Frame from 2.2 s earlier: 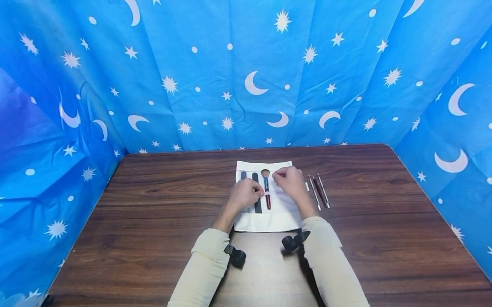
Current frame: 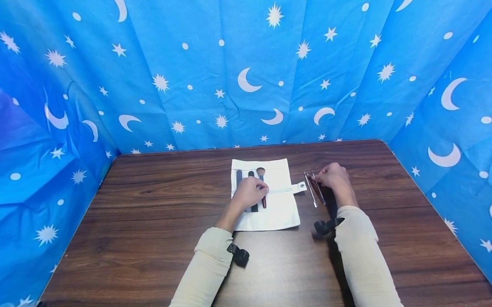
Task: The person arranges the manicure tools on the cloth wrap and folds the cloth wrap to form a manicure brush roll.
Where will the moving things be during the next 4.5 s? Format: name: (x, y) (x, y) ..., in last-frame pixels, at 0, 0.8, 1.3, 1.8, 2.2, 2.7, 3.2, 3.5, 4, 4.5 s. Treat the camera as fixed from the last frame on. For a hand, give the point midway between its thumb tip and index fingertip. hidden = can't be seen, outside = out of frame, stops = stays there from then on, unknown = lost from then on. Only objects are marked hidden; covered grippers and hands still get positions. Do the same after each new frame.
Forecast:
thin silver manicure tool: (319, 188) (321, 181) (314, 169) (292, 167) (277, 169) (273, 171) (271, 172) (272, 179) (272, 183) (272, 190)
right hand: (320, 179) (322, 171) (316, 157) (295, 155) (281, 158) (278, 160) (275, 162) (275, 169) (273, 174) (273, 180)

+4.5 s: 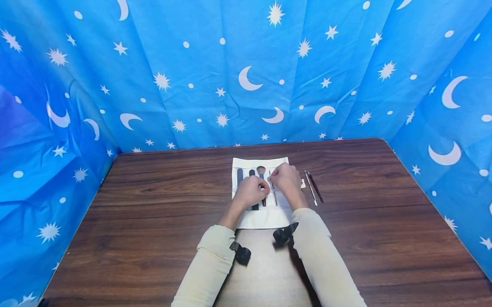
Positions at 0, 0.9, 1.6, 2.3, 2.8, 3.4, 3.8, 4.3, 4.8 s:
red-handled manicure tool: (316, 187) (316, 187) (316, 187) (317, 188) (318, 187) (316, 181) (295, 170) (281, 173) (277, 173)
right hand: (274, 179) (276, 178) (317, 172) (317, 181) (319, 184) (317, 171) (298, 162) (284, 165) (280, 165)

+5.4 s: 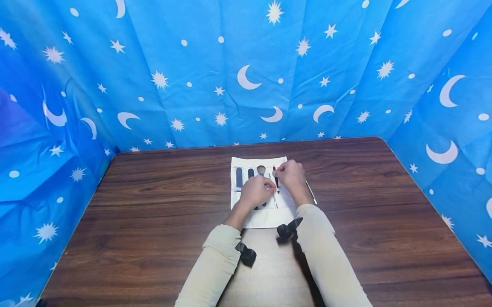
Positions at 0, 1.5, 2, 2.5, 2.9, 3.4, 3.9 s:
silver cuticle pusher: (310, 188) hidden (309, 187) (311, 184) (305, 172) (287, 168) (282, 175)
right hand: (279, 174) (297, 171) (309, 180) (312, 178) (305, 164) (290, 159) (287, 167)

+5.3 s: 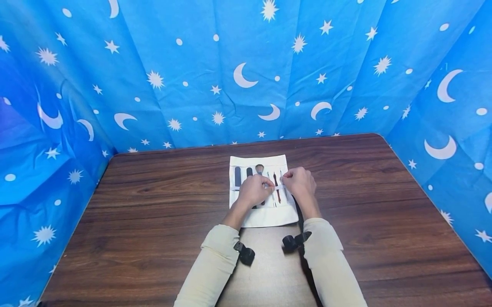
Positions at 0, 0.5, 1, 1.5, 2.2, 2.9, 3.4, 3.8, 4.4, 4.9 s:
thin silver manicure tool: (272, 191) (272, 191) (272, 191) (272, 191) (272, 191) (269, 189) (265, 184) stops
red-handled manicure tool: (277, 188) (277, 188) (277, 188) (277, 188) (277, 188) (274, 185) (266, 179) stops
silver cuticle pusher: (284, 186) (284, 189) (284, 189) (283, 188) (283, 188) (280, 182) (269, 174) (262, 170) stops
left hand: (277, 187) (277, 187) (277, 187) (242, 162) (236, 155) (226, 175) (224, 209) (228, 216) (230, 200) (235, 205)
right hand: (287, 179) (286, 180) (286, 179) (292, 193) (298, 225) (302, 215) (306, 181) (302, 169) (302, 200) (303, 210)

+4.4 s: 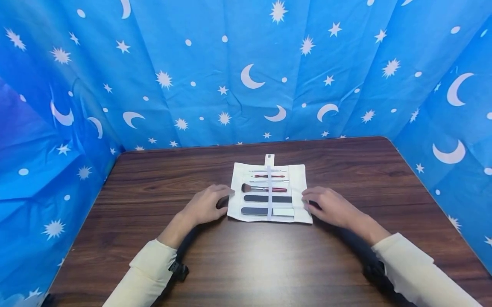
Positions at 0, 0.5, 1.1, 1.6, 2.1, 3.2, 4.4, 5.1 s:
white cloth wrap: (270, 194) (270, 193) (269, 187) stops
left hand: (235, 200) (240, 205) (240, 201) (238, 195) (245, 197) (236, 190) (263, 184) (262, 185)
right hand: (307, 201) (308, 212) (311, 202) (310, 189) (305, 194) (307, 186) (293, 170) (270, 163)

